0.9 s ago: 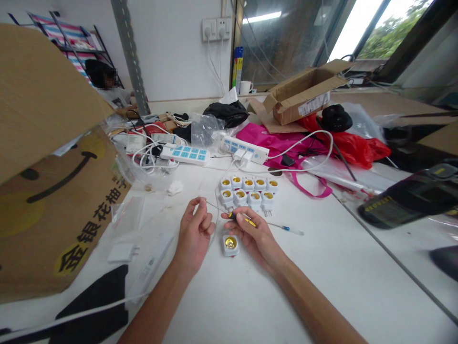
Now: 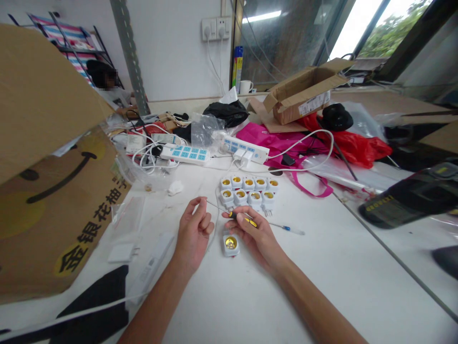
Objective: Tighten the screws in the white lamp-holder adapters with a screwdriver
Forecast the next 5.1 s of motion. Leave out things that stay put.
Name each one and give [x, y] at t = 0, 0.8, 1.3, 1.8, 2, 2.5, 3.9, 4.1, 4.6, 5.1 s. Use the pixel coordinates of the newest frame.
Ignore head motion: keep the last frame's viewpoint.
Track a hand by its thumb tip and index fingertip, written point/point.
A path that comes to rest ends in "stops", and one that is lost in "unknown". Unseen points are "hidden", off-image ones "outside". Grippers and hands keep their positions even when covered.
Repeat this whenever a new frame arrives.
black and yellow screwdriver: [238, 217] [238, 217] [239, 217] [240, 217] [240, 217] [247, 211] [261, 206] [263, 210] [258, 217] [251, 222]
left hand: [210, 200]/[204, 204] [209, 199]/[203, 201] [209, 201]/[203, 205] [208, 201]/[203, 204] [208, 201]/[203, 204] [213, 204]/[209, 207] [225, 229]/[222, 218] [221, 231]/[220, 221] [229, 252]/[229, 231] [230, 252]/[231, 235]
right hand: [238, 216]/[234, 214] [237, 216]/[233, 216] [237, 216]/[233, 215] [237, 216]/[234, 215] [236, 216]/[234, 216] [248, 209]/[254, 204] [264, 202]/[274, 190] [265, 205]/[276, 190] [256, 217]/[264, 194] [246, 227]/[253, 201]

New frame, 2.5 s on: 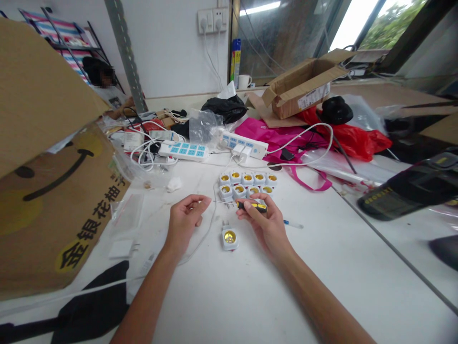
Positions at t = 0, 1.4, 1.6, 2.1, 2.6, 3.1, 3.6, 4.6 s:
black and yellow screwdriver: [245, 205] [259, 200] [260, 204] [255, 211] [249, 216] [245, 218] [239, 221] [238, 220]
left hand: [211, 199]/[208, 202] [223, 224]/[220, 213] [219, 225]/[218, 216] [227, 246]/[228, 225] [229, 246]/[230, 229] [229, 245]/[232, 228] [235, 239]/[235, 241] [231, 251]/[227, 240]
right hand: [246, 203]/[252, 199] [262, 196]/[272, 184] [263, 198]/[274, 183] [254, 210]/[262, 188] [244, 221]/[251, 195] [242, 225]/[245, 200] [241, 231]/[239, 203] [242, 232]/[236, 204]

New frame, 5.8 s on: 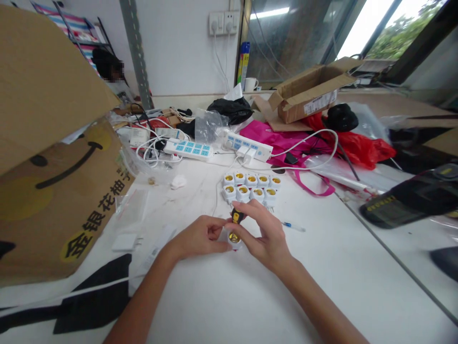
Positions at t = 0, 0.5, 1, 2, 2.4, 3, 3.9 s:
black and yellow screwdriver: [237, 218] [241, 211] [246, 214] [248, 212] [249, 212] [249, 213] [253, 210]
left hand: [234, 250]/[231, 241] [232, 249]/[238, 233] stops
right hand: [231, 226]/[232, 206] [234, 217]/[238, 197] [243, 224]/[247, 201] [245, 221]/[252, 200] [246, 221]/[253, 200] [245, 222]/[252, 200] [251, 218]/[260, 197]

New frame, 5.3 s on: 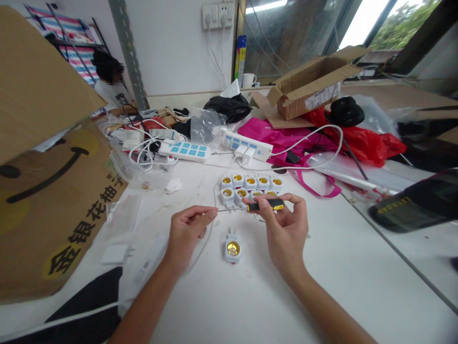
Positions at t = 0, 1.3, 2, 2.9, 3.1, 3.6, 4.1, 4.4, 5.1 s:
black and yellow screwdriver: [258, 206] [258, 226] [253, 229] [243, 235] stops
left hand: [217, 211]/[216, 212] [230, 226]/[233, 233] [235, 244]/[233, 235] [236, 260]/[236, 251] [236, 261]/[236, 248] [236, 262]/[220, 258] [237, 261]/[227, 255] [237, 262]/[223, 256] [237, 261]/[229, 256]
right hand: [263, 200]/[281, 200] [247, 230]/[265, 212] [243, 237]/[255, 218] [244, 244]/[236, 217] [244, 243]/[237, 219] [241, 242]/[237, 220] stops

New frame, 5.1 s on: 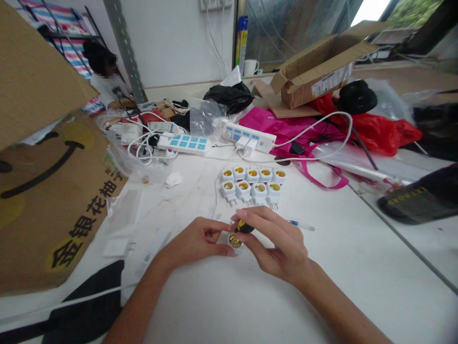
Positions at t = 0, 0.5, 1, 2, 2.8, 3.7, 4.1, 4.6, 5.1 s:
black and yellow screwdriver: [243, 227] [244, 225] [246, 222] [263, 213] [265, 212] [247, 221] [248, 223] [260, 212] [262, 211]
left hand: [238, 254]/[230, 249] [239, 255]/[228, 248] [238, 255]/[238, 235] [237, 240]/[235, 240] [233, 237]/[230, 236] [235, 234]/[231, 233] stops
right hand: [240, 235]/[237, 211] [242, 233]/[239, 206] [243, 229]/[241, 206] [265, 217]/[277, 193] [268, 216]/[283, 192] [242, 228]/[240, 209] [240, 231]/[244, 210] [260, 217]/[275, 194] [262, 216]/[278, 194]

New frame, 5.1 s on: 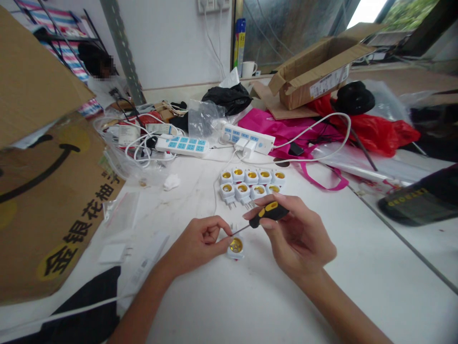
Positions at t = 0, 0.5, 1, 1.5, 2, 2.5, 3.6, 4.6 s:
black and yellow screwdriver: [261, 216] [261, 214] [253, 220] [247, 220] [243, 223] [243, 226] [239, 228] [241, 225]
left hand: [236, 240]/[231, 238] [234, 246]/[232, 246] [236, 247]/[236, 245] [233, 236]/[235, 240] [235, 240]/[235, 242] [236, 241]/[232, 245] [235, 263]/[229, 249] [238, 261]/[234, 245]
right hand: [262, 221]/[278, 199] [256, 218]/[269, 190] [253, 224]/[259, 196] [246, 228]/[246, 201] [242, 231]/[241, 206] [245, 235]/[238, 210] [243, 235]/[235, 213] [241, 235]/[238, 211]

